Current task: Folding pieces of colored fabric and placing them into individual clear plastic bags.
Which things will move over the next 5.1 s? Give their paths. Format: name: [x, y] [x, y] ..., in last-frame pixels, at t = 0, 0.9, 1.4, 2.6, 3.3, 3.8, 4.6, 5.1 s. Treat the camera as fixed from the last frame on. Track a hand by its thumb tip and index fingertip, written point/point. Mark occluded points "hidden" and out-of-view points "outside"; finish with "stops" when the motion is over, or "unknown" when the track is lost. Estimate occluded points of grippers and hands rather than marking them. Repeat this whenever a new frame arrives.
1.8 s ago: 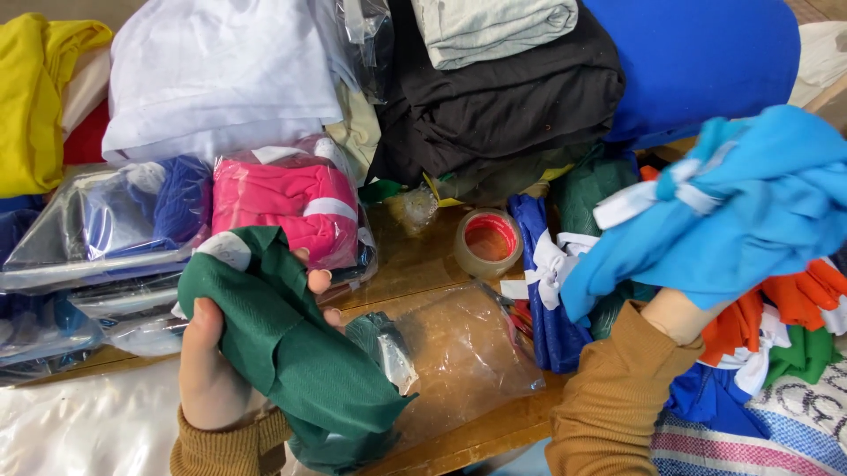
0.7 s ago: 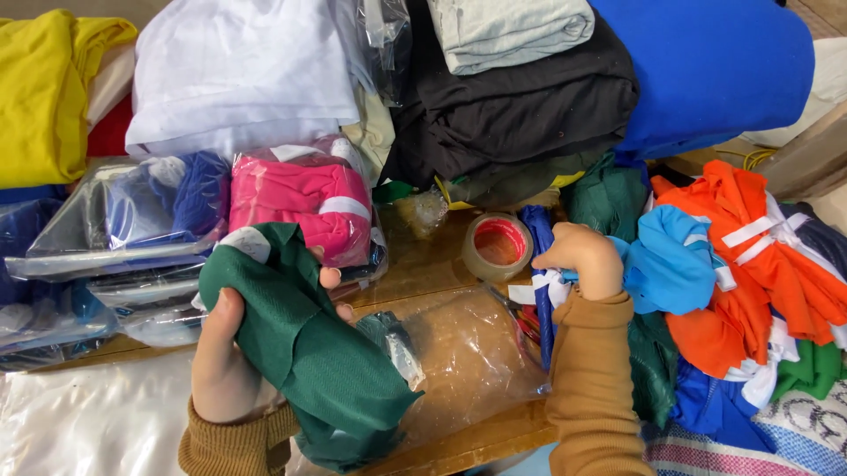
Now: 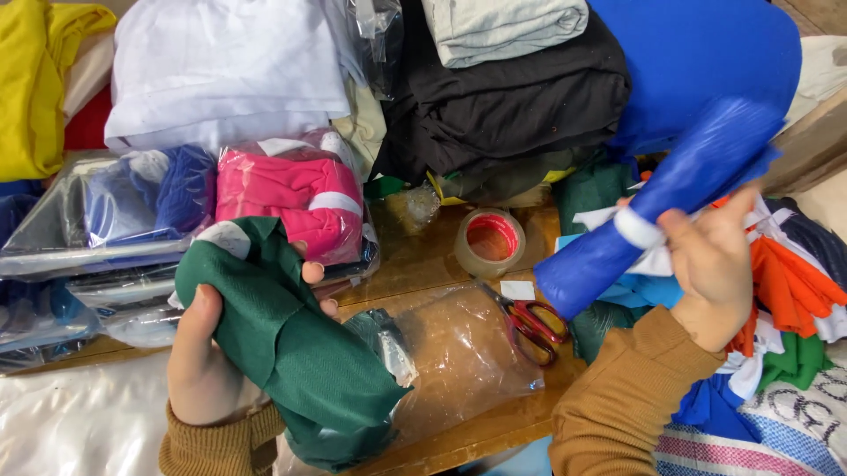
royal blue fabric roll with white bow: [651, 218] [615, 237] stops
dark green fabric bundle with white band: [285, 324] [341, 297] [452, 320] [516, 367] [439, 367] [431, 332] [442, 361] [437, 364]
dark green fabric bundle with white bow: [377, 346] [377, 346] [377, 346] [360, 378] hidden hidden [342, 389] [358, 392]
clear plastic bag: [447, 360] [447, 360] [447, 360] [429, 345] [425, 355] [432, 342] [436, 362] [433, 372]
left hand: [208, 292]/[289, 246] [368, 305]/[366, 253] [419, 375]/[368, 237] [348, 315]/[360, 320] [371, 319]/[375, 326] [384, 325]/[393, 328] [428, 345]/[420, 301] [341, 344]/[342, 332]
right hand: [663, 210]/[741, 149] [618, 210]/[669, 169] [494, 341]/[433, 258] [512, 382]/[479, 339] [420, 375]/[397, 327] [433, 347]/[433, 292] [424, 352]/[442, 315] [430, 354]/[443, 325]

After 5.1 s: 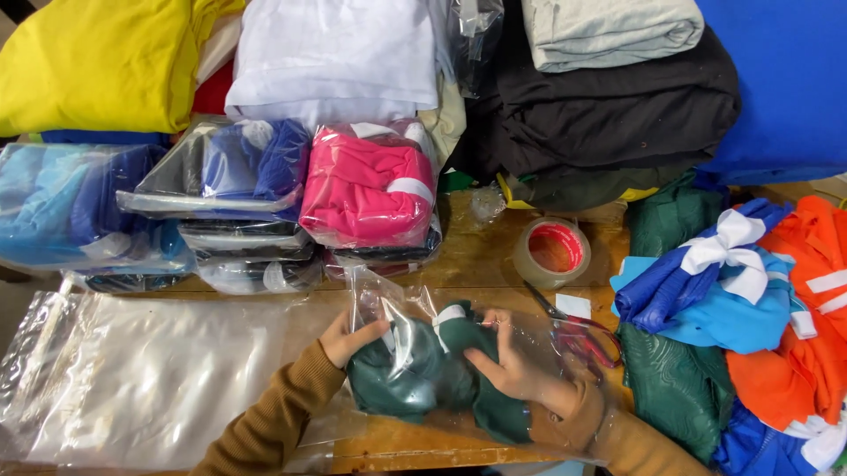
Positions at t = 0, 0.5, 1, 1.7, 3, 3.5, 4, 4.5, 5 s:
dark green fabric bundle with white band: [476, 364] [458, 339] [428, 337] [420, 328] [439, 326] [442, 324] [435, 314] stops
dark green fabric bundle with white bow: [397, 373] [408, 388] [402, 394] [405, 390] [408, 387] [407, 388] [421, 376] [426, 376] [432, 374]
left hand: [389, 325]/[390, 315] [406, 347]/[422, 325] [395, 352]/[410, 304] [388, 303]/[415, 293] [405, 326]/[394, 332] [406, 327]/[407, 326] [390, 316]/[401, 302] stops
right hand: [471, 352]/[488, 326] [459, 338]/[453, 318] [449, 343]/[451, 341] [424, 346]/[417, 325] [445, 392]/[419, 387] [430, 399]/[403, 372] [448, 418]/[441, 388] [471, 413]/[438, 381] [460, 387]/[453, 377]

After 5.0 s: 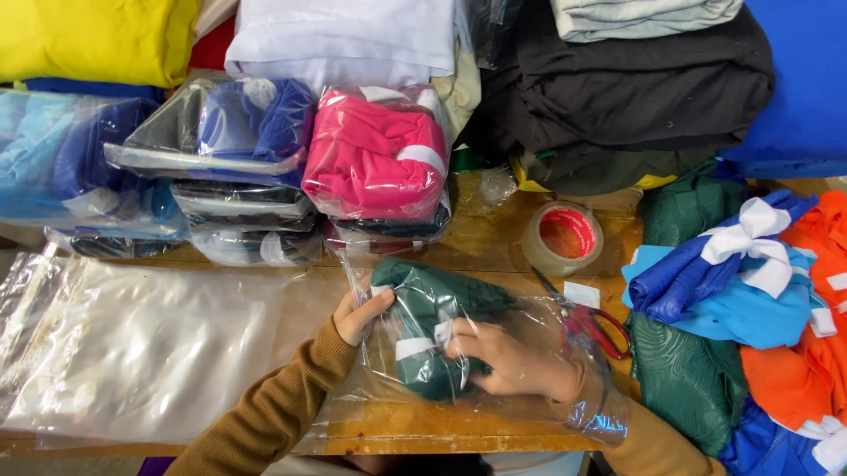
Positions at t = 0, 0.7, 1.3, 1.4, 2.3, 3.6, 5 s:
dark green fabric bundle with white band: [437, 291] [435, 290] [436, 291] [431, 291] [412, 289] stops
dark green fabric bundle with white bow: [431, 357] [430, 359] [413, 357] [405, 355] [395, 360] [413, 351] [414, 352]
left hand: [391, 293]/[403, 280] [395, 291]/[397, 290] [400, 295]/[393, 296] [396, 297]/[397, 293] [373, 300]/[388, 273] [400, 335]/[387, 263] [395, 327]/[382, 257]
right hand: [460, 372]/[454, 361] [445, 409]/[444, 317] [431, 370]/[434, 355] [428, 359]/[422, 345] [409, 395]/[398, 338] [436, 386]/[431, 277] [448, 316]/[440, 292]

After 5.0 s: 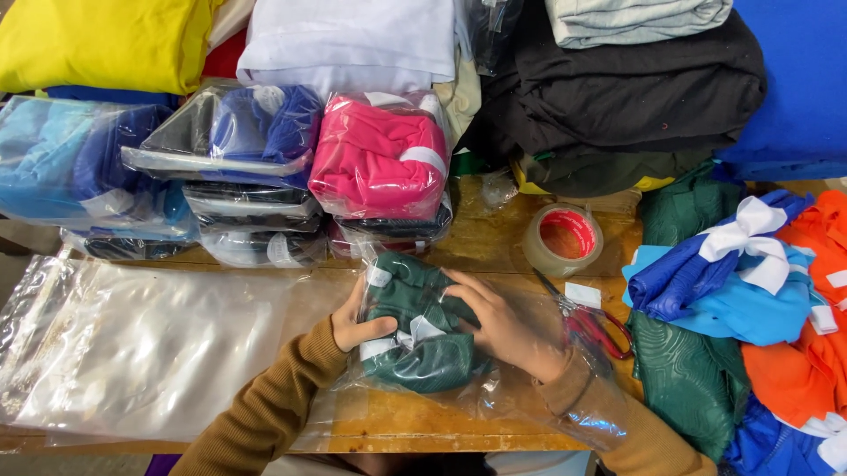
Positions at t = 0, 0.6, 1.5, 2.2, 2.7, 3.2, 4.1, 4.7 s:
dark green fabric bundle with white bow: [417, 354] [424, 361] [424, 367] [426, 372] [418, 368] stops
left hand: [398, 329]/[385, 261] [398, 333]/[384, 262] [398, 335]/[390, 266] [399, 346]/[393, 267] [405, 356]/[392, 261] [383, 310]/[384, 266] [394, 339]/[384, 266] [396, 337]/[393, 265]
right hand: [450, 318]/[443, 294] [462, 320]/[468, 308] [468, 309]/[441, 306] [464, 416]/[436, 307] [432, 372]/[425, 304] [429, 366]/[427, 289] [432, 319]/[425, 297] [458, 324]/[442, 304]

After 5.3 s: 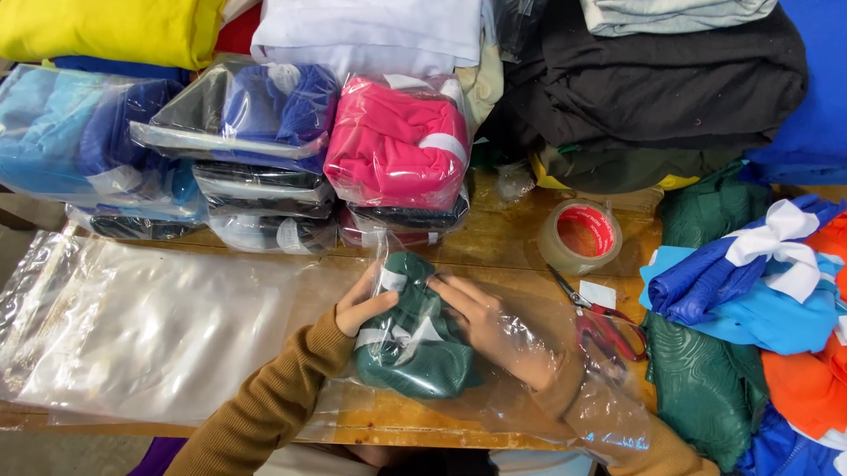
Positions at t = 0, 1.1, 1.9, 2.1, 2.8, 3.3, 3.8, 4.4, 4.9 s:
dark green fabric bundle with white band: [416, 287] [443, 289] [444, 289] [443, 289] [441, 286] [443, 290] [444, 288] [450, 290] [443, 284]
left hand: [403, 297]/[400, 253] [396, 289]/[399, 256] [397, 288]/[399, 255] [396, 287]/[399, 255] [405, 317]/[398, 252] [406, 322]/[402, 253] [407, 318]/[399, 251] [410, 318]/[402, 250] [394, 298]/[399, 243]
right hand: [442, 309]/[426, 283] [454, 353]/[455, 345] [453, 345]/[454, 324] [453, 338]/[442, 322] [430, 365]/[441, 352] [437, 364]/[429, 315] [448, 360]/[453, 342] [424, 370]/[436, 315] [428, 395]/[425, 305]

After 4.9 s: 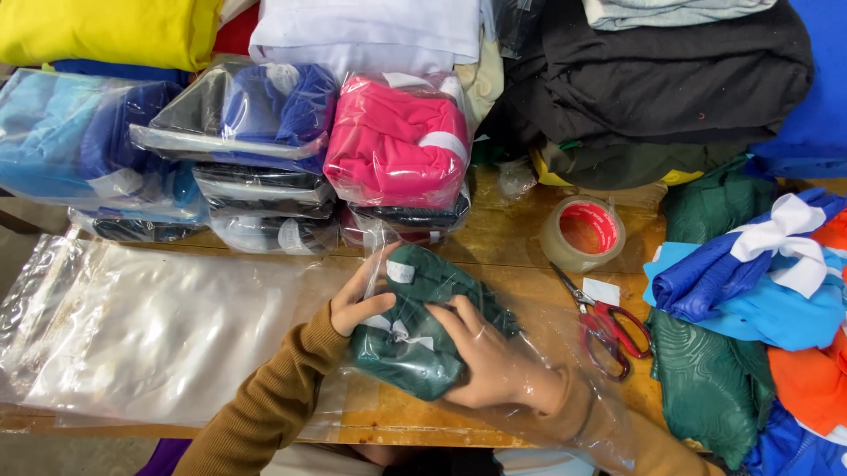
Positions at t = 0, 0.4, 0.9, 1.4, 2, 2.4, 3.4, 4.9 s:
dark green fabric bundle with white band: [443, 283] [441, 284] [442, 284] [446, 284] [447, 284] [444, 285] [439, 284] [426, 283]
dark green fabric bundle with white bow: [408, 353] [405, 350] [401, 352] [400, 351] [405, 348] [396, 348] [394, 345] [387, 349]
left hand: [394, 297]/[399, 242] [397, 297]/[396, 244] [395, 295]/[397, 246] [398, 300]/[399, 248] [396, 299]/[397, 247] [397, 299]/[397, 248] [394, 297]/[392, 255] [393, 298]/[400, 277]
right hand: [429, 394]/[426, 304] [422, 375]/[427, 306] [419, 374]/[426, 308] [412, 406]/[433, 306] [422, 393]/[428, 307] [407, 386]/[428, 314] [403, 361]/[430, 317] [402, 379]/[409, 326]

